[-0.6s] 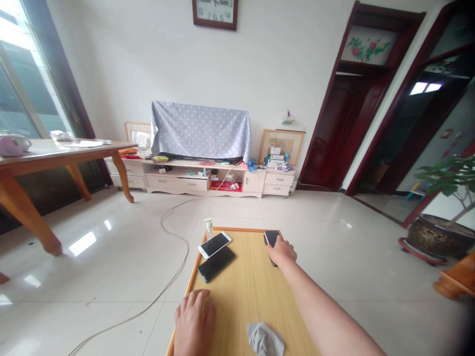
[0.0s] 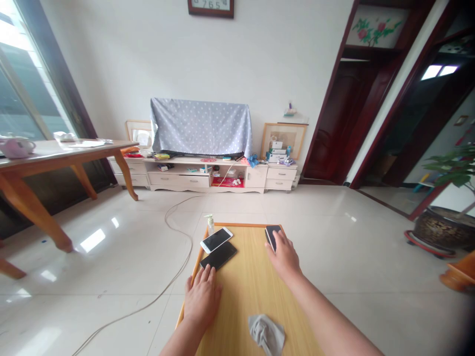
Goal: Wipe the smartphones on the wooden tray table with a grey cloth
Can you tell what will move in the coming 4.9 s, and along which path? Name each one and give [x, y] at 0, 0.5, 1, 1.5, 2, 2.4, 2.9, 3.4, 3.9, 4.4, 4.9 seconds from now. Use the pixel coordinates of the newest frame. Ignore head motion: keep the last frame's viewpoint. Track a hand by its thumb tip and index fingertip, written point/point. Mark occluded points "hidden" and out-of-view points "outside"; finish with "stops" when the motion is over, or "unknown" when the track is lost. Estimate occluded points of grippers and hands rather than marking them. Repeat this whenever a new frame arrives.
black smartphone with a white sticker: [219, 257] [224, 289] [232, 319] [234, 324] [234, 327] [238, 338] [240, 335] [240, 333] [246, 326] stops
grey cloth: [266, 334] [257, 323] [256, 335] [244, 313] [252, 297] [250, 304] [256, 297] [242, 301] [234, 311] [234, 321] [236, 326]
left hand: [217, 283]/[214, 269] outside/[229, 332] outside outside outside outside outside outside outside outside outside
right hand: [269, 246]/[273, 235] outside outside outside outside/[237, 353] outside outside/[237, 352] outside/[223, 353] outside outside outside

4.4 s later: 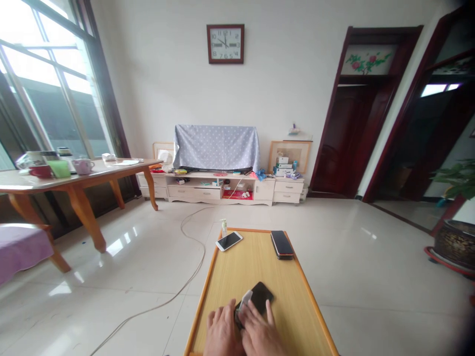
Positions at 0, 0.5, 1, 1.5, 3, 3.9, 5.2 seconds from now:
grey cloth: [244, 305] [248, 309] [258, 303] [265, 287] [260, 293] [258, 290] [256, 295]
left hand: [238, 331]/[236, 303] [244, 330]/[240, 308] [245, 333]/[241, 310] [240, 321]/[241, 314] [249, 329]/[241, 308] [246, 329]/[242, 310] [249, 334]/[247, 308]
right hand: [246, 323]/[238, 308] [252, 331]/[243, 315] [260, 330]/[249, 312] [273, 302]/[260, 295] [264, 300]/[258, 293] [252, 308]/[247, 293] [259, 328]/[250, 303]

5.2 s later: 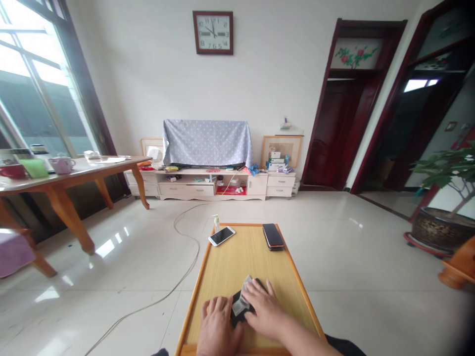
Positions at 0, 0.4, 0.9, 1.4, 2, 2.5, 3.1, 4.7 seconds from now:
black smartphone with a white sticker: [242, 303] [245, 293] [239, 303] [240, 301] [238, 301] [239, 301] [245, 298] [267, 230]
grey cloth: [246, 288] [259, 289] [253, 306] [245, 295] [243, 292] [249, 285] [245, 304] [259, 303]
left hand: [239, 325]/[237, 301] [235, 315]/[234, 300] [244, 322]/[234, 296] [238, 320]/[233, 298] [235, 321]/[231, 295] [235, 321]/[232, 298] [241, 323]/[239, 310] [244, 263]/[244, 260]
right hand: [248, 319]/[241, 296] [253, 300]/[257, 289] [259, 303]/[256, 304] [249, 306]/[243, 296] [244, 299]/[239, 287] [247, 294]/[246, 279] [253, 323]/[248, 301] [265, 237]/[274, 225]

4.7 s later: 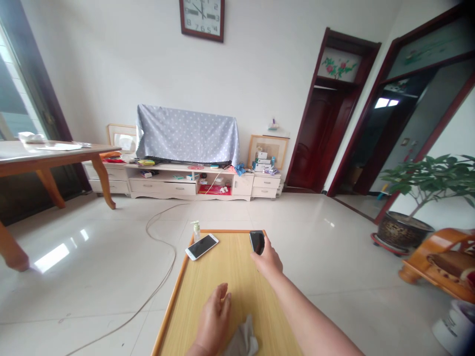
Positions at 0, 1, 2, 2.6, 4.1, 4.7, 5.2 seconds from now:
white smartphone with a silver back: [202, 247] [202, 247] [207, 258] [223, 310] [243, 345] [237, 350] [244, 338]
grey cloth: [243, 339] [243, 339] [243, 339] [246, 344] [240, 344] [247, 315] [223, 343]
left hand: [231, 295]/[229, 287] [199, 263]/[201, 255] [207, 266]/[202, 258] outside/[213, 331] outside outside outside
right hand: [256, 254]/[267, 238] [255, 239]/[263, 231] [251, 264]/[249, 256] [261, 352]/[252, 344] outside outside/[238, 334] outside

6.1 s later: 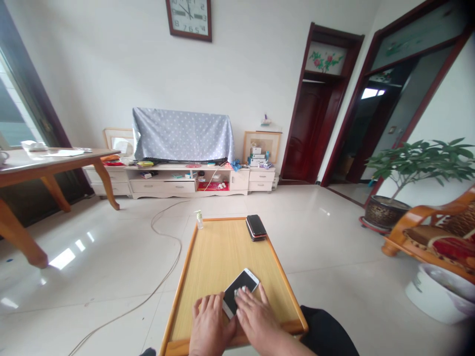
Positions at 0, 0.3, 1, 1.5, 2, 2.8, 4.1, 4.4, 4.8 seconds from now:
white smartphone with a silver back: [240, 292] [242, 289] [237, 292] [239, 289] [242, 286] [239, 296] [240, 272] [240, 277] [251, 297]
grey cloth: [241, 292] [235, 278] [248, 271] [235, 300] [248, 275] [247, 273] [235, 286] [258, 260] [263, 272]
left hand: [230, 314]/[226, 297] [228, 314]/[224, 291] [228, 315]/[224, 295] [229, 313]/[229, 306] [227, 304]/[227, 301] [232, 300]/[228, 313] [232, 288]/[237, 288] [232, 293]/[234, 291] [240, 302]/[242, 305]
right hand: [242, 308]/[233, 295] [231, 290]/[227, 278] [245, 282]/[243, 271] [238, 317]/[230, 309] [233, 294]/[230, 299] [245, 293]/[237, 275] [241, 310]/[234, 288] [258, 283]/[255, 263] [267, 271]/[261, 264]

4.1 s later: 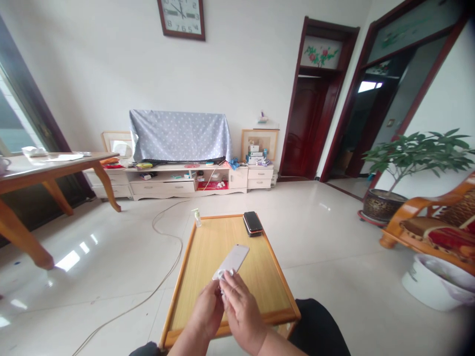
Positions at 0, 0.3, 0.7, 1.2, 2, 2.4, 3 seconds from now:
white smartphone with a silver back: [231, 264] [231, 268] [241, 286] [237, 284] [236, 276] [240, 287] [237, 290]
grey cloth: [225, 276] [246, 252] [253, 263] [239, 276] [263, 289] [253, 273] [246, 279]
left hand: [223, 279]/[228, 278] [223, 282]/[225, 281] [230, 290]/[232, 293] [228, 290]/[229, 296] [222, 289]/[225, 287] [224, 304]/[231, 295] [226, 312]/[222, 283]
right hand: [230, 297]/[224, 278] [246, 272]/[243, 255] [256, 262]/[252, 256] [243, 293]/[236, 277] [266, 278]/[265, 278] [257, 273]/[254, 273] [245, 290]/[241, 282]

